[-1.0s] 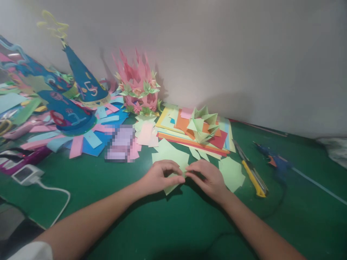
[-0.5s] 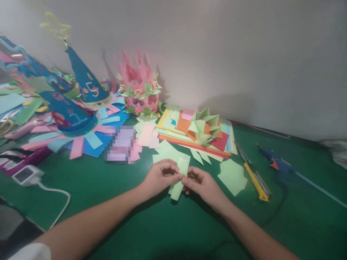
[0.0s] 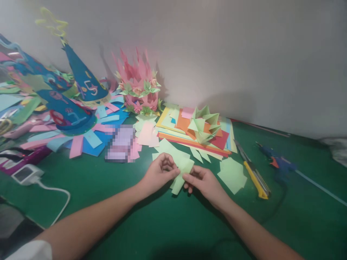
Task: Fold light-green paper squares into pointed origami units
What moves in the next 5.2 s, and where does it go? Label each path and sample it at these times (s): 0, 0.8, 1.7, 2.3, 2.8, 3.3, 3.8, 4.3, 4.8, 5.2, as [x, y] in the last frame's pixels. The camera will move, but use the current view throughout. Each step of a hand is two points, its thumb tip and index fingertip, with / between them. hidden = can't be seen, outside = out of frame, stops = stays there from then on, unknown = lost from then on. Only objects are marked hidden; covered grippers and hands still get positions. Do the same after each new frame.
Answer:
light-green paper square: [182, 177] [183, 177] [183, 178] [182, 179] [183, 180] [183, 180] [181, 172] [182, 168] stops
left hand: [182, 172]/[172, 165] [185, 175]/[175, 166] [185, 176]/[172, 169] [183, 177]/[183, 178] [181, 178]/[186, 175] [181, 179]/[187, 175] [179, 171]/[183, 165] [180, 172]/[182, 160] stops
right hand: [182, 175]/[183, 178] [182, 173]/[186, 177] [184, 171]/[188, 177] [187, 166]/[191, 173] [188, 166]/[193, 172] [189, 165]/[193, 173] [184, 169]/[188, 180] [182, 174]/[189, 182] stops

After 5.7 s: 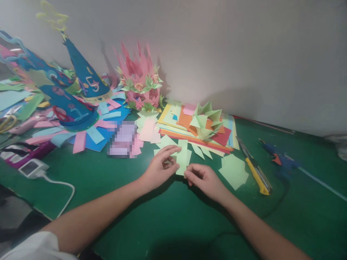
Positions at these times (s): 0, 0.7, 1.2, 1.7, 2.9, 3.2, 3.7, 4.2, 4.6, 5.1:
light-green paper square: [182, 158] [186, 168] [186, 174] [183, 163] [177, 172] [181, 166] [178, 166] stops
left hand: [180, 166]/[183, 151] [181, 183]/[192, 157] [173, 187]/[193, 166] [172, 182]/[184, 153] [177, 172]/[180, 161] [177, 171]/[177, 157] [171, 168]/[174, 170] [172, 175]/[174, 171] stops
right hand: [184, 171]/[190, 181] [189, 163]/[194, 174] [203, 154]/[201, 161] [183, 177]/[174, 171] [186, 177]/[176, 170] [188, 176]/[181, 175] [180, 181]/[179, 181] [178, 179]/[180, 182] [178, 176]/[181, 181] [178, 175]/[182, 180]

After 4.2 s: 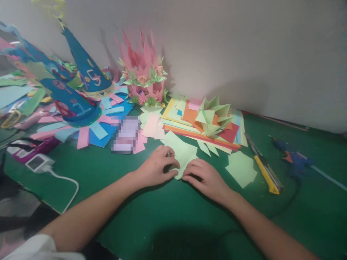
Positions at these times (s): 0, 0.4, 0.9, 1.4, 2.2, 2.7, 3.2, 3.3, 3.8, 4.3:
light-green paper square: [183, 162] [182, 162] [182, 162] [182, 163] [183, 162] [183, 163] [183, 163] [183, 163] [184, 166] [185, 170]
left hand: [177, 171]/[178, 168] [175, 171]/[179, 168] [177, 172]/[178, 169] [178, 173]/[178, 168] [177, 174]/[178, 168] [177, 173]/[177, 177] [179, 181]/[177, 182] [179, 180]/[176, 182] [179, 181]/[176, 182] [176, 172]/[180, 177]
right hand: [183, 176]/[185, 179] [183, 173]/[186, 178] [183, 172]/[188, 177] [183, 172]/[188, 177] [186, 178]/[180, 176] [185, 178]/[181, 178] [185, 178]/[183, 179] [186, 178]/[183, 179] [194, 180]/[191, 183] [188, 170]/[180, 160]

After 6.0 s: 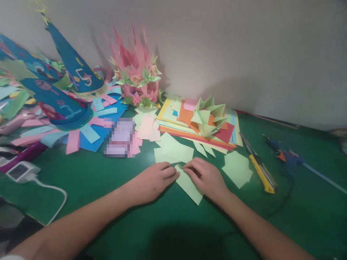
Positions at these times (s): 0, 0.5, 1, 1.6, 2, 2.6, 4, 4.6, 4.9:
right hand: [187, 168]/[186, 172] [187, 169]/[187, 172] [186, 168]/[180, 168] [185, 172]/[180, 173] [185, 172]/[181, 173] [187, 172]/[181, 171] [189, 173]/[180, 174] [191, 170]/[184, 170] [191, 169]/[184, 168]

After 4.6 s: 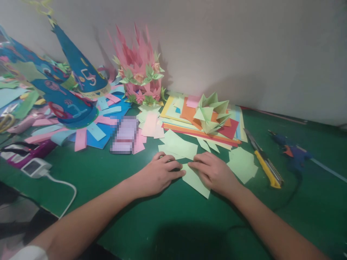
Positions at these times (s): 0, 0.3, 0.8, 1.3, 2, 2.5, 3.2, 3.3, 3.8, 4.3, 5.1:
right hand: [195, 166]/[188, 166] [196, 165]/[188, 163] [190, 166]/[188, 167] [189, 170]/[186, 170] [190, 172]/[188, 171] [192, 166]/[190, 169] [191, 165]/[191, 169] [191, 165]/[191, 169] [190, 169]/[188, 171] [191, 168]/[187, 167] [190, 163]/[189, 166]

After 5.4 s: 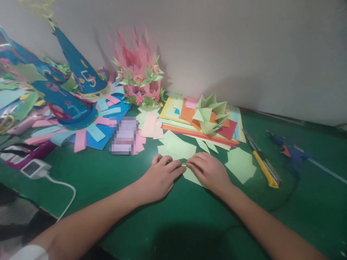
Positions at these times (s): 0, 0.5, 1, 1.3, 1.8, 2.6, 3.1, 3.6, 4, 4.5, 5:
light-green paper square: [191, 176] [190, 175] [190, 176] [190, 175] [189, 175] [192, 175] [191, 173] [184, 167] [184, 164] stops
left hand: [172, 176]/[186, 170] [172, 176]/[186, 168] [172, 176]/[185, 169] [173, 175]/[183, 172] [173, 174]/[183, 172] [172, 174]/[183, 172] [173, 174]/[183, 174] [177, 171]/[179, 174] [177, 172]/[177, 175] [177, 171]/[178, 175] [181, 172]/[181, 172]
right hand: [189, 163]/[188, 166] [190, 168]/[187, 169] [190, 169]/[188, 170] [190, 168]/[190, 172] [190, 169]/[191, 173] [197, 168]/[190, 167] [202, 168]/[192, 165] [188, 179]/[182, 174] [187, 171]/[186, 174] [186, 168]/[190, 172] [186, 168]/[189, 172]

